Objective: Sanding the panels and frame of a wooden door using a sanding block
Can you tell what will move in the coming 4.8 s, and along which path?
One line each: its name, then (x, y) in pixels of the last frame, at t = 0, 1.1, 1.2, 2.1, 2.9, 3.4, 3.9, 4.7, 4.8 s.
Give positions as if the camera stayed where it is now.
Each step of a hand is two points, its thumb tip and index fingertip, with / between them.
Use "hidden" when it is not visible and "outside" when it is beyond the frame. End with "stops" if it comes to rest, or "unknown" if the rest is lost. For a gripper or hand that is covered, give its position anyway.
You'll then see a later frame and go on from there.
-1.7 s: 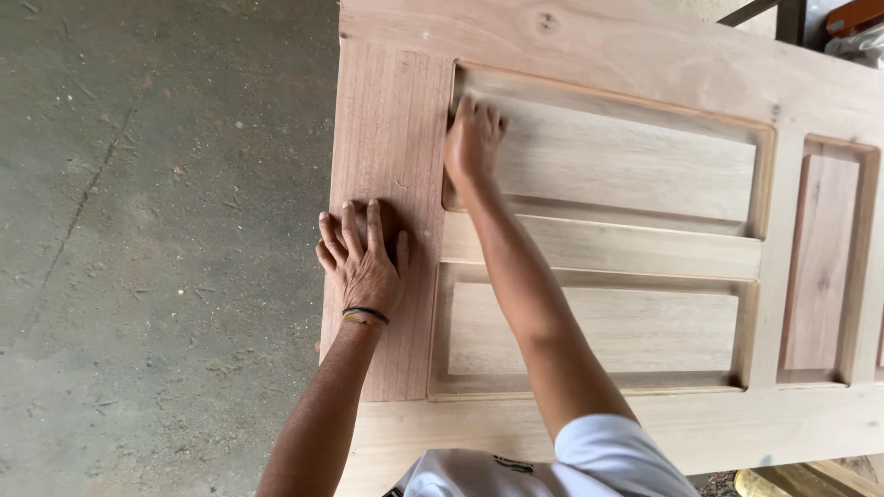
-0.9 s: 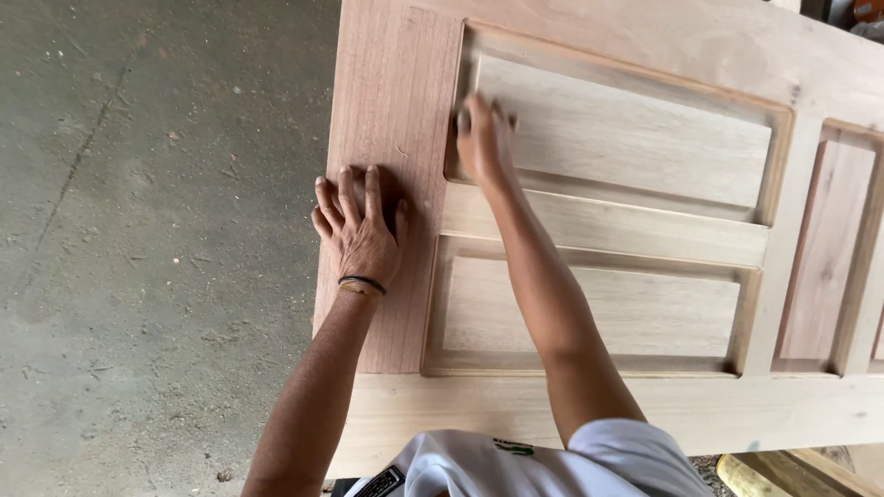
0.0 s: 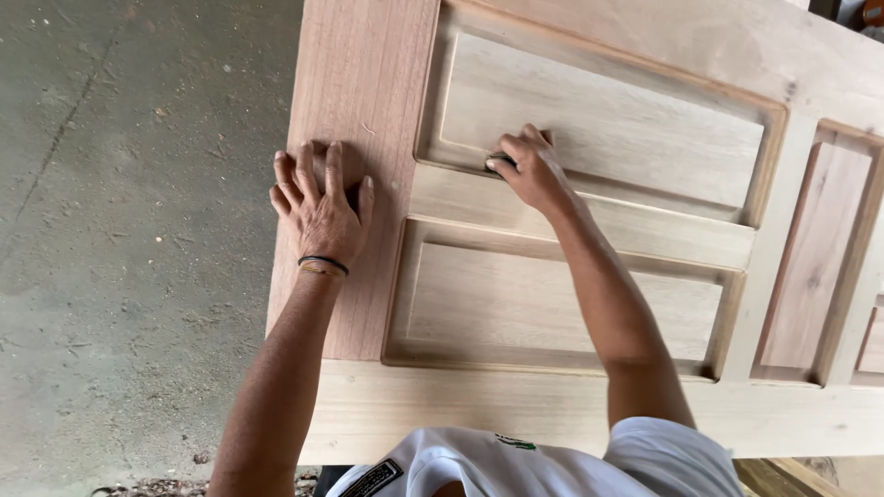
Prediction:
small dark sanding block: (503, 164) (676, 199) (715, 201) (762, 156) (776, 116) (748, 195) (766, 141) (751, 187) (766, 144)
right hand: (485, 164)/(492, 156) (674, 198)/(680, 196) (712, 202)/(718, 201) (765, 150)/(764, 154) (772, 118)/(783, 113) (746, 201)/(749, 188) (772, 149)/(756, 144) (756, 190)/(745, 192) (768, 150)/(758, 153)

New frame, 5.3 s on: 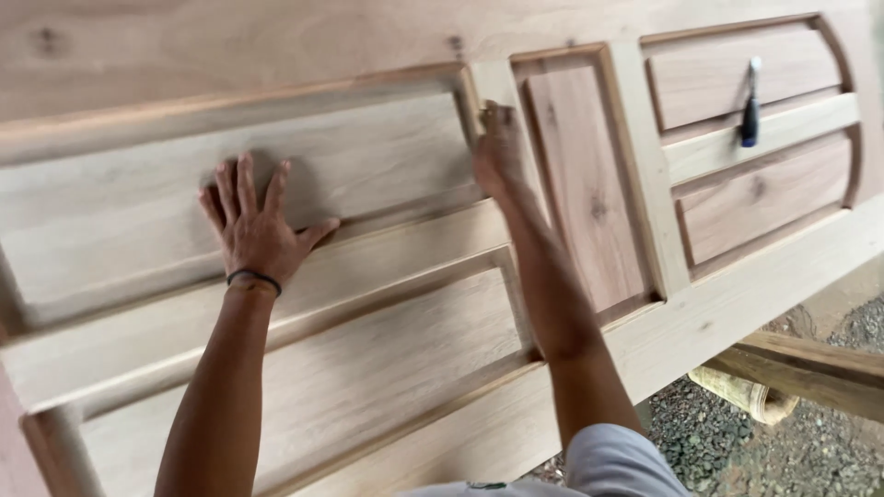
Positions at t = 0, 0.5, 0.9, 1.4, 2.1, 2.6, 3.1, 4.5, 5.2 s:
small dark sanding block: (493, 116) (434, 136) (153, 192) (422, 117) (356, 126) (340, 118) (287, 153) (209, 223) (103, 270)
left hand: (330, 225)/(284, 162) (1, 314)/outside outside outside outside outside outside outside outside
right hand: (492, 106)/(486, 105) (397, 126)/(404, 100) (168, 208)/(125, 186) (406, 119)/(406, 90) (340, 131)/(343, 106) (331, 122)/(316, 114) (266, 161)/(259, 141) (206, 234)/(173, 239) (104, 295)/(27, 292)

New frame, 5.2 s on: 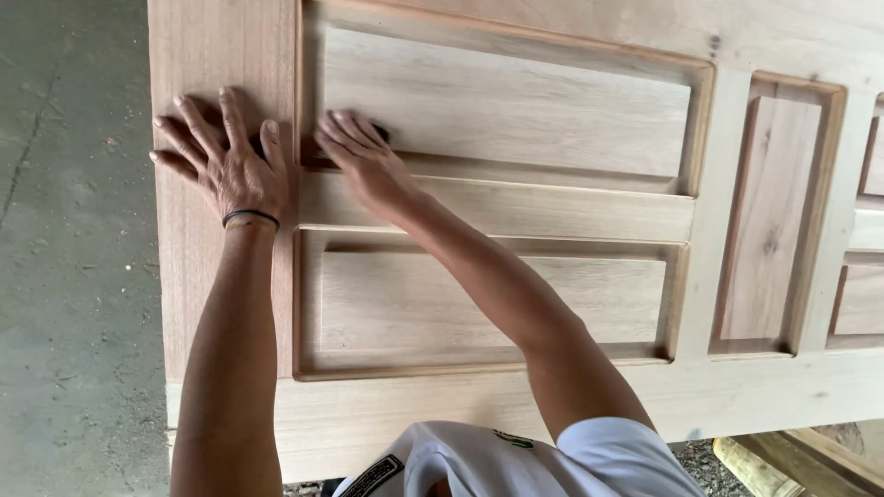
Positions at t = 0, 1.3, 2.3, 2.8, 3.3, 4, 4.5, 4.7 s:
small dark sanding block: (367, 135) (570, 175) (612, 178) (497, 169) (436, 163) (621, 186) (551, 189) (691, 202)
left hand: (268, 126)/(224, 90) (285, 121)/(244, 93) (283, 120)/(236, 91) (280, 120)/(237, 88) (261, 119)/(234, 87) (266, 123)/(247, 109) (450, 179)/(425, 141) (519, 215)/(525, 175)
right hand: (355, 156)/(316, 130) (558, 186)/(555, 153) (603, 186)/(600, 162) (490, 180)/(492, 167) (424, 179)/(415, 157) (610, 198)/(603, 183) (551, 199)/(553, 183) (671, 205)/(676, 188)

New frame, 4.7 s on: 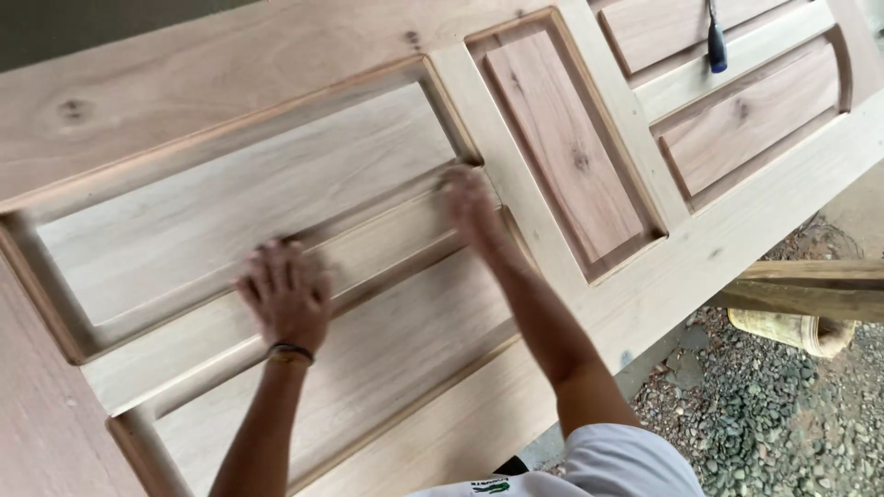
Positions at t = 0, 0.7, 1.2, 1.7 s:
small dark sanding block: (459, 179) (120, 361) (161, 348) (282, 293)
left hand: (320, 278)/(294, 246) (70, 437)/(0, 432) (74, 435)/(15, 424) (254, 323)/(206, 304)
right hand: (445, 192)/(439, 175) (129, 373)/(93, 369) (163, 362)/(135, 361) (286, 315)/(252, 302)

